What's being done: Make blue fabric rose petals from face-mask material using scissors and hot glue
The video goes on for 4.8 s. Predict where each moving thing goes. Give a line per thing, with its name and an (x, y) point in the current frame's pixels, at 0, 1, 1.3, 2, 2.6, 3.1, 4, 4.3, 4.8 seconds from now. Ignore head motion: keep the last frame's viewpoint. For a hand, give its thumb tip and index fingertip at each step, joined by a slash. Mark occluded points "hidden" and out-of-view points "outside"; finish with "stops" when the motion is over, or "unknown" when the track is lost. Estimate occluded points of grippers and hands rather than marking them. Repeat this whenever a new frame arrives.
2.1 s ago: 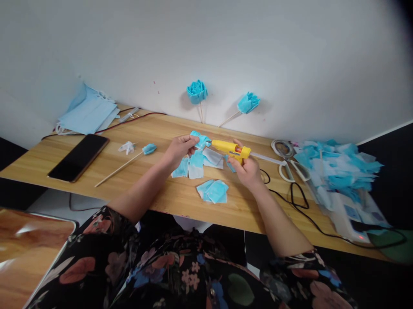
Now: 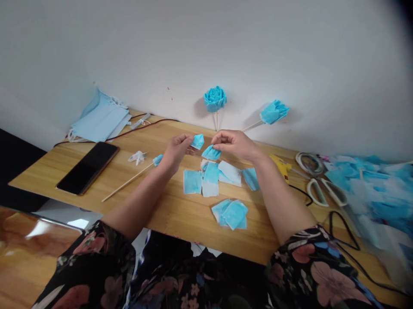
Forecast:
strip of joined blue petals: (211, 153) (205, 151) (205, 151) (202, 150) stops
left hand: (196, 136)/(196, 142) (199, 139)/(199, 143) (199, 139)/(199, 143) (202, 136)/(200, 143) (201, 141)/(199, 134) (201, 141)/(200, 133) (201, 143)/(199, 148) (200, 143)/(199, 148) (201, 138)/(198, 149)
right hand: (213, 147)/(212, 145) (207, 145)/(211, 140) (207, 144)/(210, 140) (206, 143)/(209, 140) (209, 135)/(209, 133) (203, 145)/(201, 129) (203, 144)/(201, 126) (205, 141)/(202, 125) (206, 138)/(205, 125)

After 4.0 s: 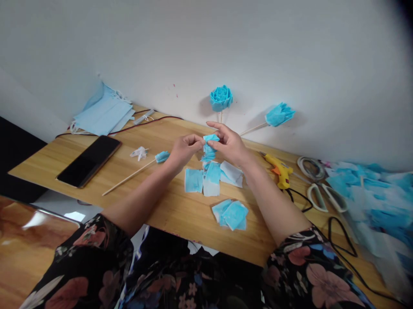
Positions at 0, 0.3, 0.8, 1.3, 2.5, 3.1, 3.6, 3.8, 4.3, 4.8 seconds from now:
strip of joined blue petals: (210, 149) (210, 149) (210, 147) (209, 144) (214, 149) (214, 154) (209, 136) (209, 138) (219, 149) (226, 164)
left hand: (205, 142)/(202, 147) (204, 142)/(202, 147) (206, 137)/(202, 148) (206, 138)/(201, 147) (210, 148)/(204, 152) (212, 151)/(206, 154) (205, 136)/(199, 141) (204, 135)/(197, 139) (214, 148)/(208, 146) (223, 170)/(225, 144)
right hand: (207, 143)/(206, 124) (209, 140)/(207, 124) (211, 137)/(210, 124) (207, 143)/(206, 126) (210, 143)/(205, 126) (208, 141)/(204, 129) (233, 118)/(215, 116) (235, 126)/(215, 130) (220, 159)/(220, 153) (242, 163)/(239, 162)

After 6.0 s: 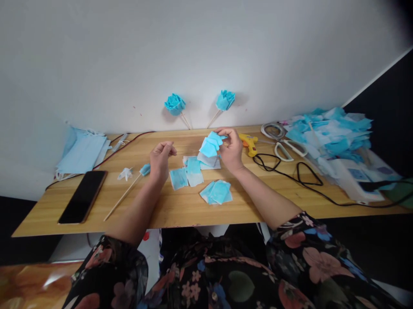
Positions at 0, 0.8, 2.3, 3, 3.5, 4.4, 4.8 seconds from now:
strip of joined blue petals: (212, 144) (198, 158) (196, 154) (199, 158) (200, 160) (203, 159) (204, 164)
left hand: (172, 141)/(173, 145) (196, 158)/(196, 157) (193, 152)/(190, 162) (195, 155)/(190, 163) (196, 156)/(191, 165) (198, 157)/(193, 165) (201, 160)/(195, 168)
right hand: (216, 140)/(218, 137) (205, 149)/(197, 141) (196, 150)/(204, 157) (195, 153)/(208, 159) (195, 153)/(199, 155) (202, 146)/(200, 153) (198, 151)/(201, 157)

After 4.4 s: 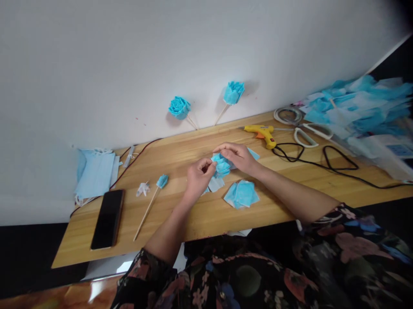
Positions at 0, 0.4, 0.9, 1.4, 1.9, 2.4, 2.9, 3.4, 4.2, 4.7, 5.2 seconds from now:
strip of joined blue petals: (221, 164) (224, 168) (212, 163) (215, 165) (222, 171) (214, 163) (214, 164) (222, 166) (221, 170) (214, 161) (214, 162)
left hand: (216, 162)/(212, 171) (220, 165)/(214, 174) (207, 158)/(202, 167) (214, 160)/(206, 171) (218, 164)/(211, 173) (211, 160)/(204, 170) (211, 160)/(204, 170) (218, 162)/(212, 174) (220, 163)/(213, 171) (205, 155)/(208, 168) (207, 158)/(205, 166)
right hand: (219, 151)/(216, 156) (215, 156)/(219, 161) (218, 153)/(216, 157) (215, 155)/(222, 160) (213, 159)/(216, 164) (213, 159)/(216, 161) (215, 153)/(218, 161) (216, 154)/(217, 158) (213, 157)/(221, 163) (213, 158)/(225, 161) (221, 148)/(227, 159)

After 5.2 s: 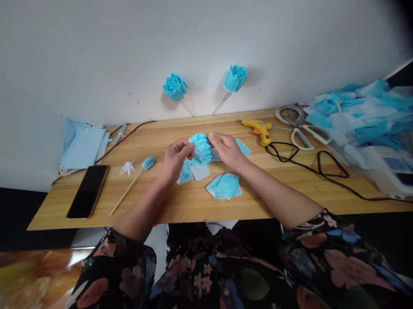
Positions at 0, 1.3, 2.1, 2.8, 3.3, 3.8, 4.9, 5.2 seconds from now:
strip of joined blue petals: (201, 148) (197, 142) (195, 139) (199, 142) (192, 136) (192, 139) (190, 136) (184, 135)
right hand: (208, 133)/(215, 147) (201, 143)/(211, 150) (200, 144)/(210, 151) (202, 140)/(217, 149) (200, 143)/(204, 151) (201, 141)/(206, 153) (196, 150)/(200, 153) (201, 147)/(204, 152)

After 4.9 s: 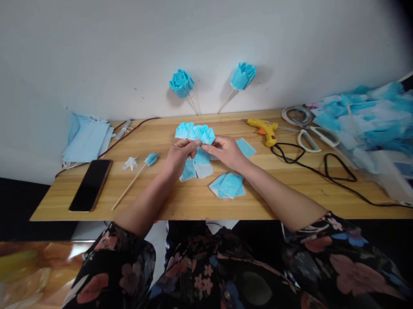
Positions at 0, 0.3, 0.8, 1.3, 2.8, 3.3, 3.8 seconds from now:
strip of joined blue petals: (195, 133) (189, 131) (201, 137) (207, 139) (209, 143) stops
left hand: (201, 140)/(194, 153) (196, 138)/(188, 150) (206, 147)/(197, 157) (207, 147)/(206, 151) (209, 146)/(202, 157) (207, 143)/(205, 154) (210, 148)/(206, 157)
right hand: (201, 147)/(204, 151) (206, 144)/(209, 150) (252, 147)/(236, 134) (213, 139)/(211, 139) (209, 147)/(216, 150) (212, 145)/(220, 150) (212, 145)/(223, 150)

